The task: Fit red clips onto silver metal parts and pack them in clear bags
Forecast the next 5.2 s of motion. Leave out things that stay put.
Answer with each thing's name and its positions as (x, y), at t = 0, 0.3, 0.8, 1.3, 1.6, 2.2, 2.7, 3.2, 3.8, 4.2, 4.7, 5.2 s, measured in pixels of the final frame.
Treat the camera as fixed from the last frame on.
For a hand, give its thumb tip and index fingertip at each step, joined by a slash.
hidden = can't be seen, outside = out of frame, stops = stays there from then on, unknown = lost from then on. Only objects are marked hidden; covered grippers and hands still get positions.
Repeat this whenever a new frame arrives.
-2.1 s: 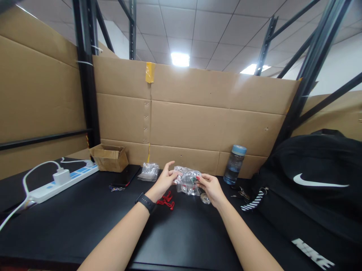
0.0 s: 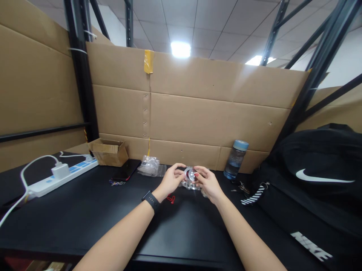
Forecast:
round silver metal part: (191, 175) (188, 175) (191, 176) (193, 180) (193, 182) (194, 182) (192, 177) (200, 179) (205, 182) (210, 185) (211, 185) hidden
small red clip: (196, 175) (191, 173) (190, 176) (190, 178) (187, 182) hidden hidden hidden hidden hidden hidden hidden
left hand: (188, 175)/(185, 168) (185, 174)/(184, 168) (189, 174)/(191, 175) (186, 184)/(188, 184) (185, 187)/(184, 187) (171, 192)/(175, 187) (187, 178)/(190, 175) (187, 193)/(191, 179) (186, 192)/(191, 183) stops
right hand: (195, 173)/(195, 169) (192, 177)/(191, 168) (190, 181)/(190, 170) (187, 193)/(186, 172) (186, 192)/(185, 177) (187, 191)/(187, 176) (190, 180)/(188, 178) (202, 178)/(196, 174) (204, 185)/(202, 183) (209, 186)/(208, 183) (211, 187)/(209, 178) (204, 189)/(202, 188)

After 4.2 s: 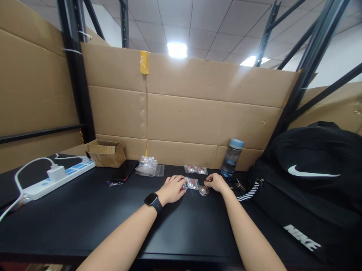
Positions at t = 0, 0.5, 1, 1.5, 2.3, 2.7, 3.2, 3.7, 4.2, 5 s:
round silver metal part: (184, 187) (184, 187) (184, 187) (185, 185) (188, 180) (186, 175) (187, 176) (202, 189) (201, 187) hidden
small red clip: hidden hidden hidden hidden (187, 180) (185, 177) (183, 177) (168, 190) (167, 188) hidden
left hand: (185, 190)/(188, 183) (184, 191)/(188, 183) (184, 191)/(188, 183) (184, 190)/(187, 182) (186, 179)/(186, 177) (186, 173)/(189, 172) (184, 179)/(183, 173) (162, 192)/(168, 187) (163, 191)/(169, 188) (165, 190)/(173, 186)
right hand: (206, 184)/(206, 182) (208, 186)/(206, 176) (201, 188)/(200, 186) (193, 186)/(188, 184) (183, 188)/(183, 174) (187, 177)/(186, 167) (183, 184)/(182, 172) (202, 196)/(199, 188) (199, 192)/(197, 183) (188, 181)/(186, 174)

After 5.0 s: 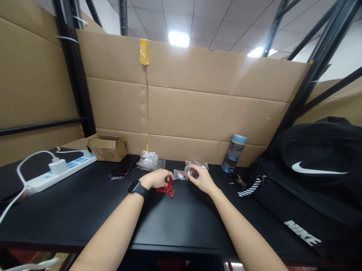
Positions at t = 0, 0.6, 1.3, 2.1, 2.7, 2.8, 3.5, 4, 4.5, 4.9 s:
clear plastic bag: (191, 172) (189, 177) (193, 182) (187, 178) (178, 159) (163, 157) (161, 162) (157, 167) stops
round silver metal part: hidden hidden hidden hidden (180, 192) (180, 192) (184, 185) (190, 174) (190, 177) (193, 177)
small red clip: hidden hidden hidden hidden (180, 193) (181, 191) (186, 183) (190, 177) (191, 181) (179, 176)
left hand: (166, 184)/(174, 180) (188, 176)/(184, 171) (186, 185)/(188, 182) (188, 171)/(189, 170) (172, 160)/(173, 154) (159, 159)/(161, 149) (174, 165)/(178, 165) (190, 176)/(189, 174) (191, 176)/(192, 175) (177, 177)/(179, 175)
right hand: (190, 176)/(187, 169) (188, 171)/(186, 171) (192, 173)/(193, 173) (193, 173)/(192, 174) (186, 181)/(185, 169) (183, 193)/(179, 180) (182, 188)/(179, 188) (191, 170)/(190, 172) (189, 175)/(190, 177) (196, 173)/(195, 173)

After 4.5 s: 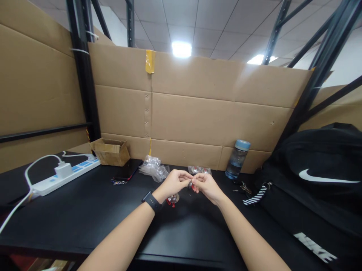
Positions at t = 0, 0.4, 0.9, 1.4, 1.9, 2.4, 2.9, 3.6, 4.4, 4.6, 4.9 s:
clear plastic bag: (184, 181) (184, 181) (184, 181) (184, 181) (189, 187) (188, 182) (180, 174) (180, 173) (176, 176) (178, 180) (178, 180)
round silver metal part: (193, 184) (196, 184) (204, 184) (207, 190) hidden hidden hidden hidden hidden hidden hidden
round silver metal part: (175, 198) (175, 198) (175, 198) (175, 198) (175, 198) (175, 198) (175, 198) (175, 198) (179, 199) (179, 199) (182, 196)
small red clip: (194, 187) (182, 182) (180, 193) hidden hidden hidden hidden hidden hidden hidden hidden
left hand: (194, 182)/(194, 181) (179, 183)/(182, 181) (179, 192)/(182, 191) (191, 196)/(196, 193) (186, 189)/(192, 186) (189, 184)/(191, 184) (181, 176)/(183, 173) (180, 173)/(182, 171) (177, 174)/(176, 169) (176, 174)/(176, 168) (178, 177)/(182, 179)
right hand: (192, 181)/(193, 183) (199, 179)/(198, 179) (202, 179)/(201, 181) (206, 191)/(204, 186) (202, 188)/(200, 183) (192, 189)/(188, 180) (200, 183)/(195, 179) (188, 195)/(186, 192) (186, 204)/(177, 202) (187, 203)/(178, 200) (187, 193)/(185, 195)

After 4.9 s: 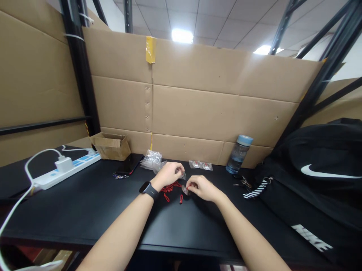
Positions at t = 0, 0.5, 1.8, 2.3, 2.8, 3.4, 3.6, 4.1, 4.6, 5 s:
clear plastic bag: (181, 174) (181, 174) (181, 174) (181, 172) (184, 173) (190, 162) (193, 163) (200, 181) (198, 179) (202, 163)
round silver metal part: (185, 190) (191, 172) (206, 183) (207, 184) hidden hidden hidden hidden hidden hidden
left hand: (181, 171)/(184, 173) (191, 173)/(191, 171) (178, 196)/(181, 195) (170, 198)/(178, 178) (182, 178)/(186, 176) (189, 173)/(192, 158) (190, 171)/(191, 157) (188, 182)/(190, 183) (195, 172)/(192, 160) (186, 172)/(197, 166)
right hand: (189, 187)/(188, 189) (191, 173)/(192, 171) (207, 191)/(204, 182) (205, 190)/(203, 181) (197, 180)/(195, 175) (195, 175)/(196, 163) (199, 169)/(198, 164) (205, 171)/(199, 171) (203, 166)/(204, 158) (204, 165)/(207, 158)

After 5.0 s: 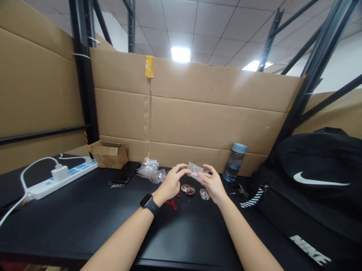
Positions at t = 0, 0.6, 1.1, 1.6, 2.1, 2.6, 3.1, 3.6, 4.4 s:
clear plastic bag: (196, 171) (162, 175) (161, 176) stops
round silver metal part: (191, 191) (191, 191) (192, 190) (187, 190) (188, 186) (194, 181) (194, 180) (198, 184) (205, 192)
round silver metal part: (185, 188) (185, 188) (185, 188) (185, 188) (185, 188) (185, 188) (185, 188) (185, 188) (191, 193)
small red clip: hidden hidden hidden hidden hidden (190, 181) (190, 181) (181, 194) hidden
left hand: (182, 181)/(192, 174) (158, 176)/(160, 174) (174, 177)/(177, 174) (180, 183)/(182, 180) (180, 183)/(182, 180) (190, 184)/(193, 180) (189, 183)/(188, 180) (178, 194)/(182, 193) (188, 200)/(196, 203)
right hand: (199, 174)/(203, 167) (199, 208)/(188, 197) (191, 195)/(190, 193) (187, 192)/(183, 190) (188, 188)/(186, 188) (193, 177)/(194, 176) (188, 190)/(188, 173) (194, 192)/(194, 182) (204, 200)/(202, 192)

